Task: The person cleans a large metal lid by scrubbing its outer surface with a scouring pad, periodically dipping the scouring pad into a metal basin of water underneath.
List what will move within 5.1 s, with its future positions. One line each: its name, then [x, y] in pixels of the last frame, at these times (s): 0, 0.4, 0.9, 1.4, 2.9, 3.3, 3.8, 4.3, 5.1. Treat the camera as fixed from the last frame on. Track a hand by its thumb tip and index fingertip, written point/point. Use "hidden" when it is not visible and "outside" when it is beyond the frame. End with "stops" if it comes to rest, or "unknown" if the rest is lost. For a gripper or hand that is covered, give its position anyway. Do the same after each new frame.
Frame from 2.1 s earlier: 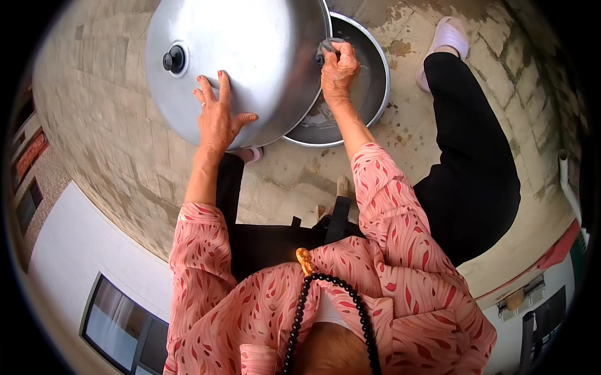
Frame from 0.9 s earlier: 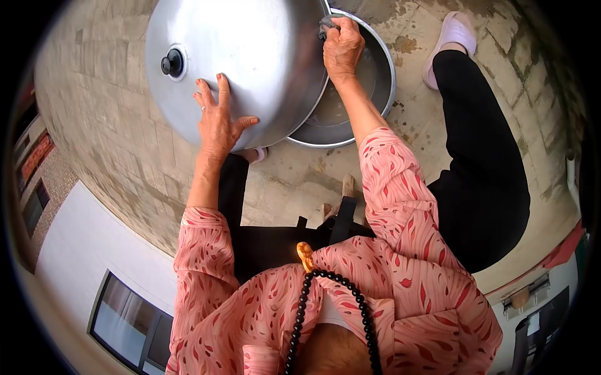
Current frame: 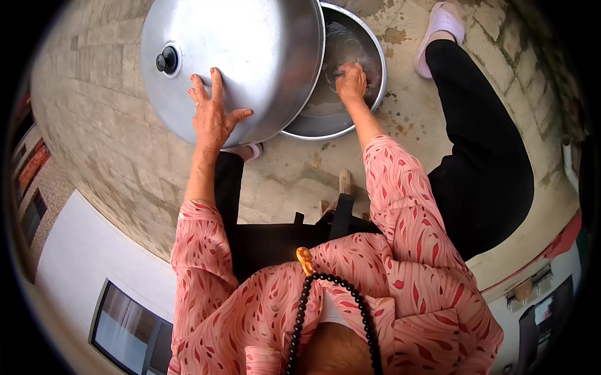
large domed metal lid with black knob: [233, 55] [230, 57] [226, 57] [218, 60] [208, 64] [214, 57] [217, 58] [214, 61] [207, 64]
gray scouring pad: [340, 73] [301, 26] [284, 18] [248, 58] [247, 17] [261, 9] [254, 35] [253, 59] [250, 4]
left hand: [248, 113]/[215, 69] [248, 113]/[215, 70] [249, 113]/[215, 70] [247, 112]/[214, 69] [248, 115]/[203, 79] [249, 115]/[221, 65] [252, 113]/[219, 66] stops
right hand: [340, 73]/[344, 62] [295, 36]/[297, 26] [281, 31]/[278, 21] [261, 50]/[252, 49] [254, 21]/[243, 17] [270, 15]/[258, 10] [262, 37]/[252, 37] [261, 55]/[252, 56] [259, 8]/[249, 7]

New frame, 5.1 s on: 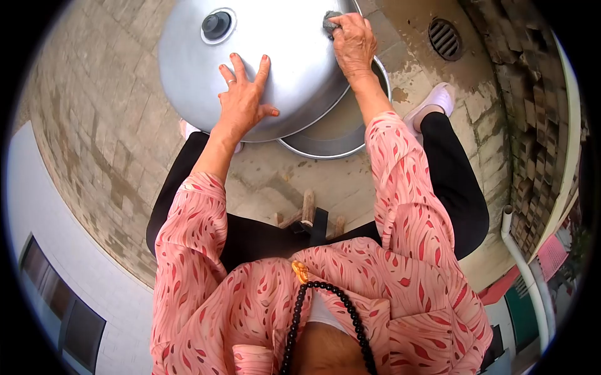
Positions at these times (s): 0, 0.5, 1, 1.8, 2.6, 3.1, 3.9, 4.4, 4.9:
large domed metal lid with black knob: [260, 48] [257, 49] [258, 48] [257, 54] [240, 62] [230, 78] [255, 51] [242, 56] [236, 57]
gray scouring pad: [332, 23] [301, 38] [271, 49] [376, 56] [378, 112] [336, 161] [342, 106] [312, 33] [278, 69]
left hand: [271, 113]/[269, 59] [270, 113]/[268, 58] [270, 113]/[267, 60] [272, 112]/[267, 58] [274, 110]/[267, 59] [271, 120]/[272, 92] [259, 112]/[234, 64] stops
right hand: [336, 31]/[329, 25] [309, 41]/[302, 38] [280, 46]/[280, 49] [378, 56]/[369, 49] [380, 115]/[371, 108] [344, 160]/[336, 154] [341, 103]/[346, 94] [315, 45]/[305, 40] [292, 66]/[284, 66]

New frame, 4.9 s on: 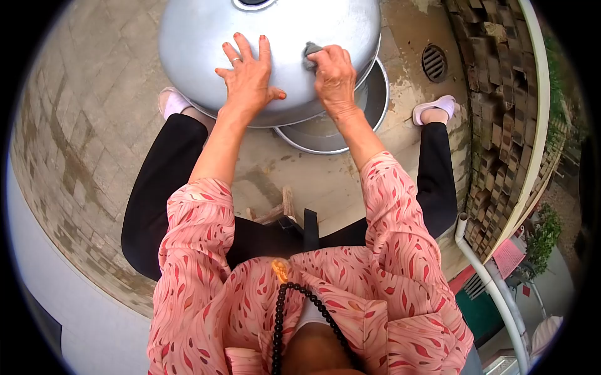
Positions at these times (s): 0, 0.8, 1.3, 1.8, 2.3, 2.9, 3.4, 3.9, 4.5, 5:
large domed metal lid with black knob: [269, 30] [270, 28] [268, 30] [274, 27] [273, 28] [278, 27] [288, 32] [298, 39] [299, 37] [303, 36]
gray scouring pad: [313, 54] [285, 70] [338, 3] [307, 14] [279, 35] [326, 18] [345, 50] [370, 86] [360, 88] [331, 113]
left hand: [277, 95]/[264, 38] [276, 95]/[263, 39] [274, 97]/[262, 40] [275, 97]/[263, 40] [275, 97]/[262, 40] [278, 95]/[265, 38] [274, 98]/[264, 39] [280, 66]/[252, 26] outside outside
right hand: [328, 56]/[321, 52] [306, 62]/[298, 60] [330, 12]/[322, 8] [315, 21]/[313, 20] [296, 31]/[291, 30] [333, 26]/[329, 24] [359, 51]/[352, 47] [363, 90]/[366, 84] [354, 85]/[360, 81] [324, 113]/[334, 109]

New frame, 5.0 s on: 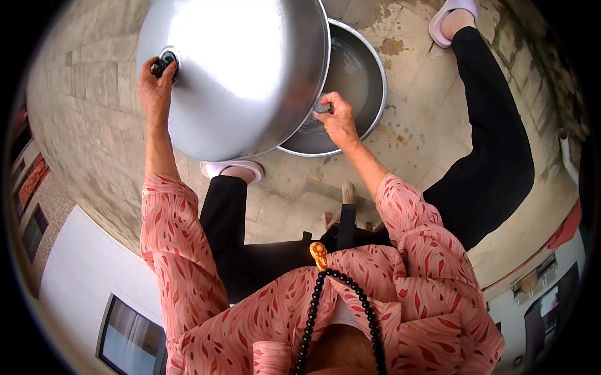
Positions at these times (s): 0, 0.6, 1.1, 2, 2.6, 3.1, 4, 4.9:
gray scouring pad: [323, 107] [306, 71] [329, 62] [328, 78] [297, 83] [300, 56] [327, 55] [309, 77]
left hand: [176, 65]/[160, 60] [245, 127]/[209, 80] stops
right hand: [316, 111]/[322, 101] [303, 81]/[311, 70] [316, 68]/[323, 62] [315, 82]/[320, 78] [293, 88]/[297, 83] [299, 65]/[295, 59] [322, 64]/[325, 61] [305, 83]/[310, 80]

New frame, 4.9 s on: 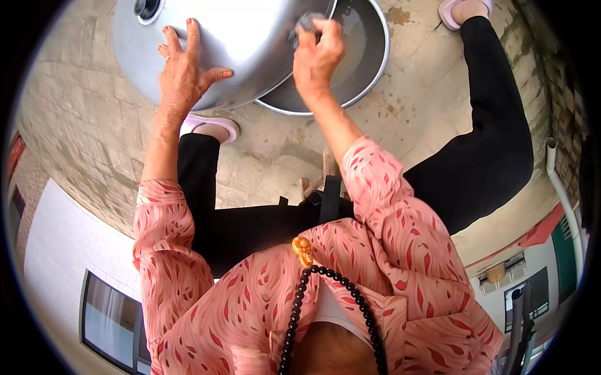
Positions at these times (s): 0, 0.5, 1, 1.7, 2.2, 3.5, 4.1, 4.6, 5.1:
large domed metal lid with black knob: [224, 22] [220, 16] [219, 20] [212, 8] [194, 9] [174, 22] [171, 21] [180, 14] [186, 12]
gray scouring pad: [309, 24] [331, 34] [324, 35] outside [202, 29] outside [163, 1] [173, 16] outside
left hand: [229, 72]/[195, 19] [233, 74]/[193, 19] [228, 73]/[194, 21] [227, 74]/[192, 18] [227, 75]/[190, 21] [225, 79]/[175, 36] stops
right hand: [303, 31]/[310, 28] [328, 51]/[329, 37] [309, 40]/[318, 33] outside [219, 6]/[210, 10] outside outside outside/[177, 0] outside

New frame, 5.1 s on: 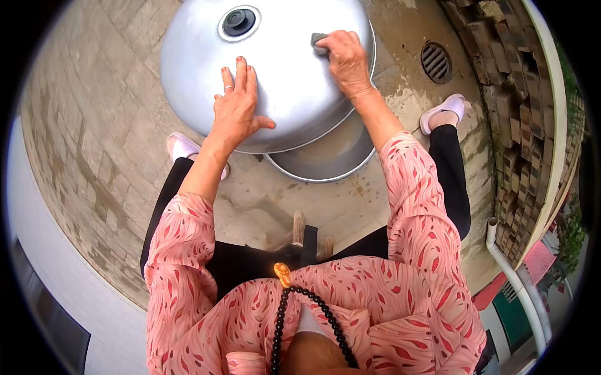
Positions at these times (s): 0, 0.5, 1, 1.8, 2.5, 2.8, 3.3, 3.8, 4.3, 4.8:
large domed metal lid with black knob: [267, 56] [272, 58] [273, 58] [274, 59] [278, 59] [283, 61] [284, 66] [278, 73] [288, 79] [283, 80]
gray scouring pad: [320, 43] [351, 44] [312, 88] [287, 103] [349, 48] [357, 45] [343, 107] [344, 120] [353, 118] [349, 99]
left hand: [264, 127]/[249, 68] [265, 126]/[249, 67] [266, 125]/[249, 68] [266, 125]/[248, 68] [266, 126]/[249, 66] [264, 127]/[250, 68] [262, 131]/[246, 70] [245, 142]/[232, 80] [282, 140]/[261, 75] [276, 138]/[264, 77]
right hand: [326, 52]/[317, 51] [357, 53]/[349, 48] [327, 85]/[318, 84] [302, 98]/[297, 100] [357, 54]/[349, 49] [364, 58]/[356, 52] [343, 112]/[345, 108] [338, 119]/[342, 112] [341, 119]/[347, 113] [348, 106]/[351, 99]

